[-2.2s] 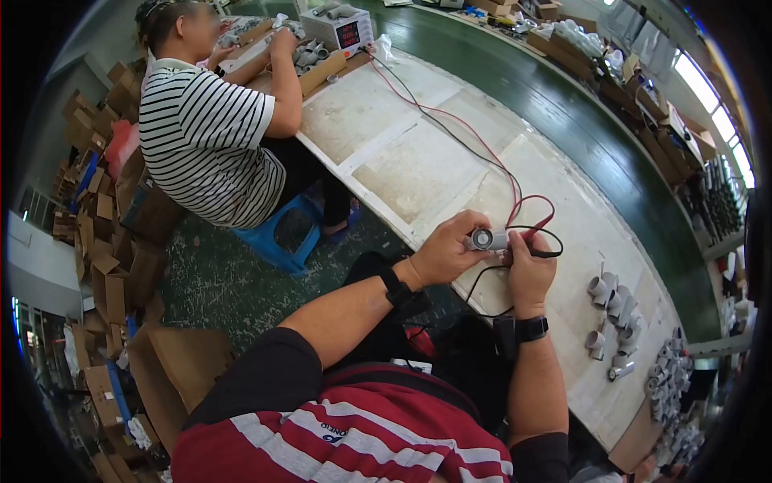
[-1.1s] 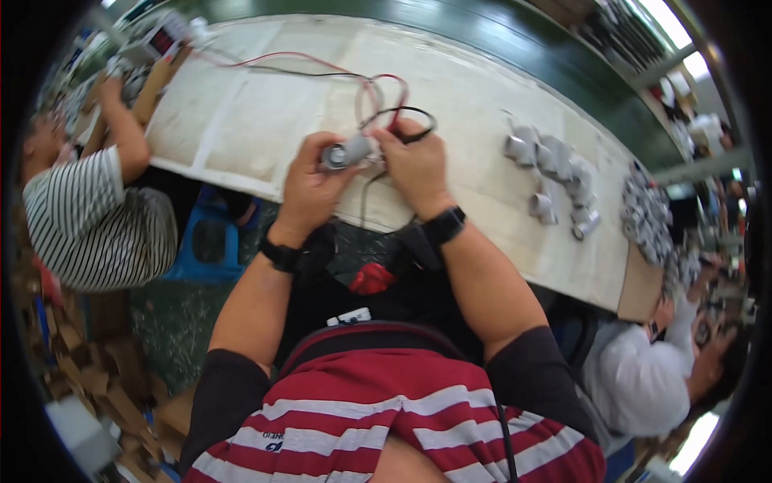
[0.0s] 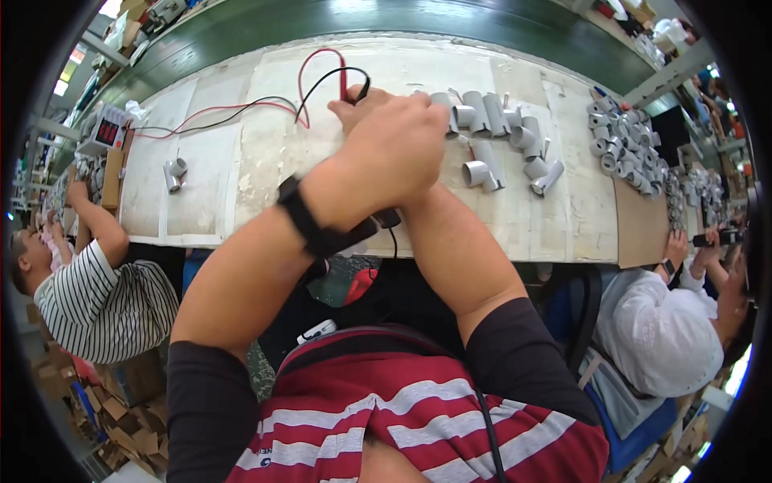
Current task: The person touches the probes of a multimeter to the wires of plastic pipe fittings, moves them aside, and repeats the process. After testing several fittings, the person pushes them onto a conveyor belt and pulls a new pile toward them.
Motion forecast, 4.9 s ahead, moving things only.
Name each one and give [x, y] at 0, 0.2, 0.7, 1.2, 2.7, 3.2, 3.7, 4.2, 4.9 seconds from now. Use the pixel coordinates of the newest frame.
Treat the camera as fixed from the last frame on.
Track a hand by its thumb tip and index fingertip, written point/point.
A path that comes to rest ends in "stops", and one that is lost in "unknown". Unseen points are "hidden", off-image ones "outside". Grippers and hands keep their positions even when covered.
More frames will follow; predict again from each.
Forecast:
red and black test probes: [347, 92] [332, 93] [337, 93] [354, 92] [314, 132] [312, 129] [316, 130] [317, 130] [315, 123]
gray plastic pipe fitting: [442, 109] [416, 121] [312, 182] [251, 186] [285, 191] [287, 188] [294, 187] [293, 178] [198, 175]
left hand: [438, 141]/[450, 120] [427, 125]/[435, 116] [305, 206]/[330, 128] [261, 203]/[236, 176] [296, 202]/[278, 160] [301, 200]/[281, 167] [311, 199]/[291, 162] [309, 192]/[286, 159] [200, 179]/[185, 156]
right hand: [330, 103]/[345, 108] [316, 107]/[331, 111] [324, 93]/[323, 102] [334, 102]/[343, 109] [296, 136]/[304, 143] [295, 140]/[303, 145] [296, 138]/[305, 142] [299, 141]/[307, 144] [295, 131]/[301, 140]

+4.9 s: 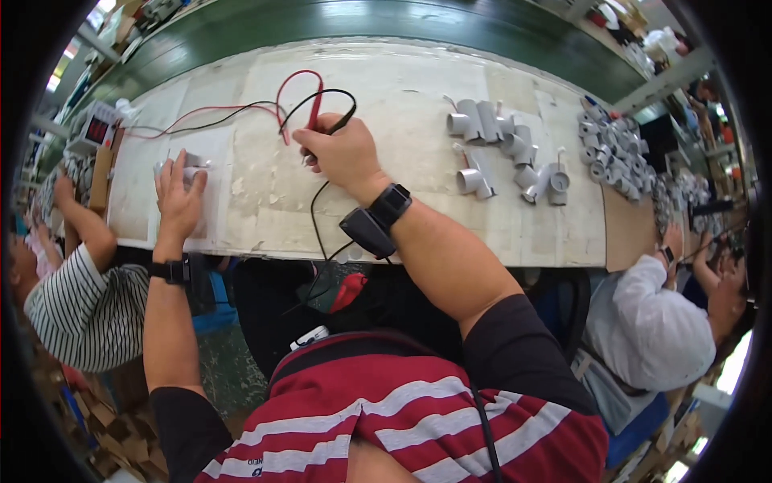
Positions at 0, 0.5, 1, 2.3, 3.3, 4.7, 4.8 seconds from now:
red and black test probes: [318, 124] [332, 104] [308, 123] [303, 141] stops
gray plastic pipe fitting: [193, 173] [166, 159] stops
gray plastic pipe fitting: [475, 176] [475, 176] hidden [284, 201] [283, 198] [288, 201] [289, 200]
left hand: [195, 176]/[181, 152] [343, 159]/[347, 126] [469, 198]/[475, 187] [286, 221]/[289, 183] [279, 216]/[287, 176] [297, 214]/[286, 179] [299, 212]/[287, 177]
right hand: [298, 132]/[303, 141] [313, 123]/[321, 126] [291, 135]/[295, 145] [284, 151]/[292, 155] [288, 150]/[295, 155] stops

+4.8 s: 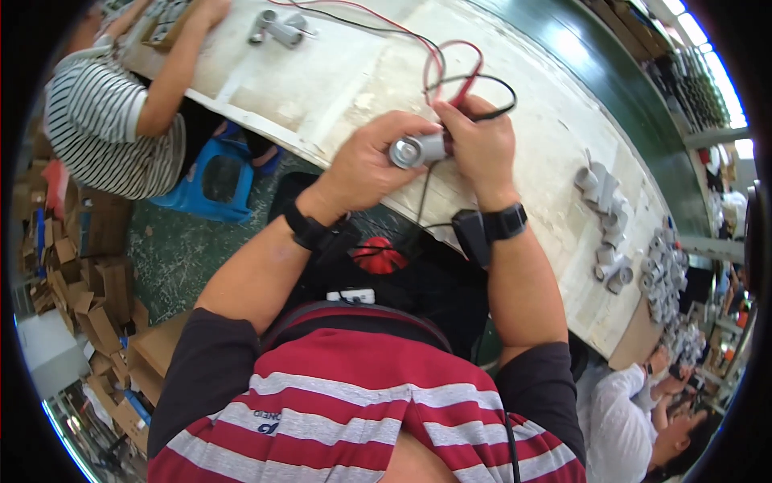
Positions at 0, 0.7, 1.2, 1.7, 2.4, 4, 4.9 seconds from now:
red and black test probes: [460, 105] [470, 87] [467, 83] [456, 72] [466, 104] [456, 104] [481, 110]
gray plastic pipe fitting: [417, 150] [258, 73] [258, 50] stops
gray plastic pipe fitting: [589, 180] [589, 180] [592, 175] [595, 168] [400, 133] [402, 137] [319, 49]
left hand: [421, 167]/[434, 129] [247, 60]/[235, 48] [589, 217]/[594, 176] [603, 197]/[596, 171] [408, 153]/[401, 110] [410, 155]/[405, 121] [339, 59]/[312, 31]
right hand: [439, 104]/[443, 117] [454, 81]/[447, 93] [450, 82]/[448, 86] [442, 81]/[436, 83] [448, 95]/[442, 102] [436, 107]/[438, 115] [464, 97]/[459, 104]

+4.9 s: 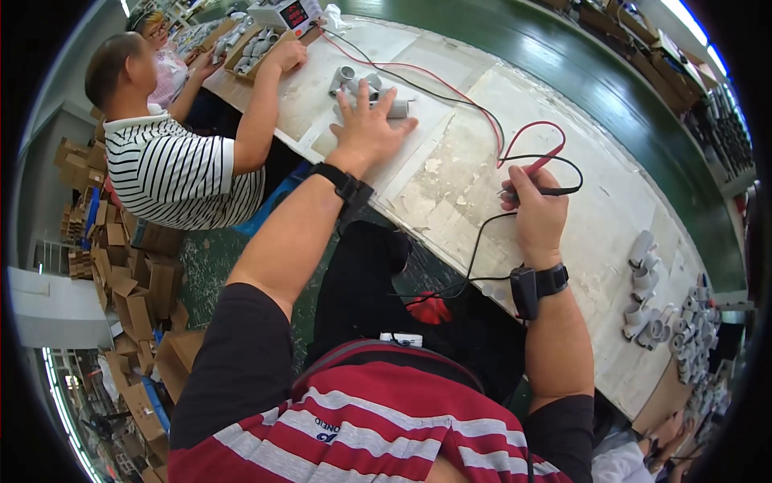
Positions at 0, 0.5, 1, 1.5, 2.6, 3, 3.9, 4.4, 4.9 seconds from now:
red and black test probes: [531, 179] [527, 156] [508, 156] [487, 139] [521, 168] [518, 167] [548, 173] [576, 171] [518, 179]
gray plastic pipe fitting: [393, 109] [372, 84] stops
gray plastic pipe fitting: [641, 248] [641, 248] [645, 238] [607, 185] [523, 145] stops
gray plastic pipe fitting: [636, 318] [636, 318] [621, 288] [601, 257] [576, 222] stops
gray plastic pipe fitting: [650, 332] [650, 332] [650, 332] [650, 332] hidden hidden [464, 182] [493, 183] [479, 177]
left hand: [411, 121]/[388, 91] [557, 188]/[582, 143] [632, 327]/[655, 279] [591, 260]/[593, 214] [628, 316]/[631, 312] [629, 299]/[634, 299] [455, 202]/[483, 183] [479, 204]/[494, 154] [478, 203]/[473, 151]
right hand: [517, 167]/[513, 173] [512, 161]/[506, 167] [495, 156]/[491, 162] [479, 152]/[482, 156] [500, 164]/[499, 169] [498, 165]/[499, 172] [540, 157]/[535, 161] [574, 156]/[565, 157] [508, 167]/[499, 167]

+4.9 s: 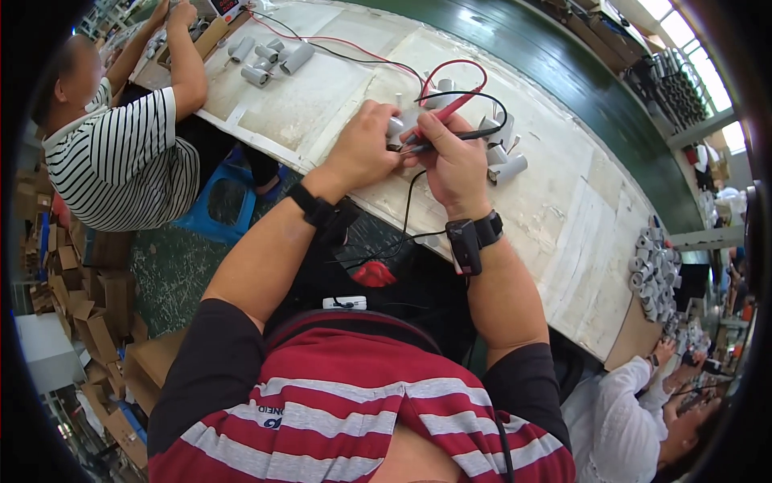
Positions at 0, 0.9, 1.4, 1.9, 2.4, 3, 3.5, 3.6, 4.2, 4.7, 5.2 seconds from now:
red and black test probes: [439, 124] [415, 124] [414, 126] [413, 128] [413, 127] [455, 123] [506, 115] [509, 114] [524, 114] [442, 113] [417, 125]
gray plastic pipe fitting: [401, 128] [353, 165] [354, 165] [350, 170] [348, 171] [327, 127] [296, 94] stops
gray plastic pipe fitting: [429, 107] [429, 107] [429, 107] [429, 107] [429, 107] [429, 107] [437, 114] [450, 108] [415, 127] [377, 150] [370, 155]
left hand: [404, 157]/[396, 108] [354, 177]/[371, 142] [355, 182]/[373, 142] [356, 191]/[376, 143] [362, 190]/[377, 141] [333, 136]/[318, 109] [444, 132]/[422, 106] [454, 128]/[430, 104] [463, 133]/[465, 107] [367, 120]/[382, 137] [346, 123]/[372, 143]
right hand: [428, 113]/[419, 116] [396, 122]/[395, 126] [393, 126]/[395, 129] [395, 126]/[396, 130] [395, 125]/[397, 129] [429, 109]/[427, 113] [500, 93]/[493, 96] [501, 92]/[494, 95] [524, 92]/[515, 95] [426, 106]/[422, 111] [400, 125]/[401, 131]

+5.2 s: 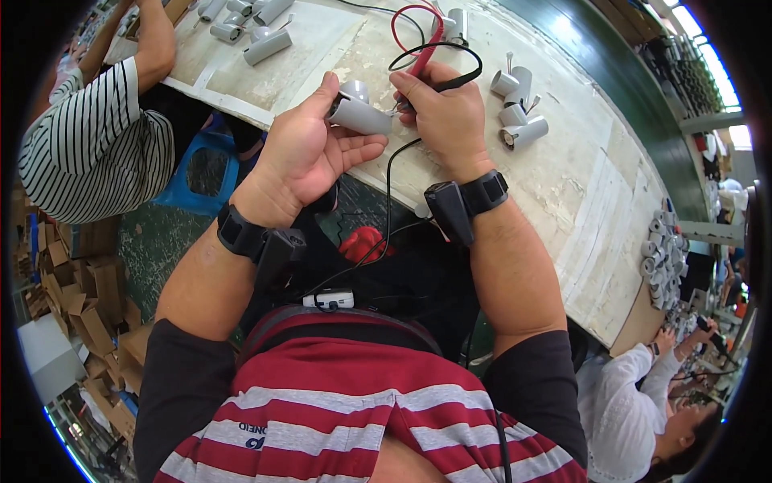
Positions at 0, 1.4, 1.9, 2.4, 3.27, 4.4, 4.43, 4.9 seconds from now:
red and black test probes: [417, 77] [414, 79] [415, 81] [479, 59] [453, 61] [421, 75] stops
gray plastic pipe fitting: [454, 25] [454, 25] [454, 25] [454, 25] [396, 121] [366, 118] [365, 117] [364, 100]
gray plastic pipe fitting: [359, 111] [354, 123] [347, 116] [319, 53] [291, 44] stops
left hand: [329, 74]/[362, 98] [357, 120]/[355, 96] [358, 136]/[344, 88] [342, 85]/[341, 59] [388, 137]/[383, 99] [351, 146]/[379, 92] [350, 144]/[377, 91] [369, 120]/[359, 59]
right hand: [396, 76]/[398, 84] [393, 79]/[398, 85] [394, 78]/[400, 88] [451, 44]/[449, 54] [442, 48]/[438, 60] [401, 73]/[405, 81] stops

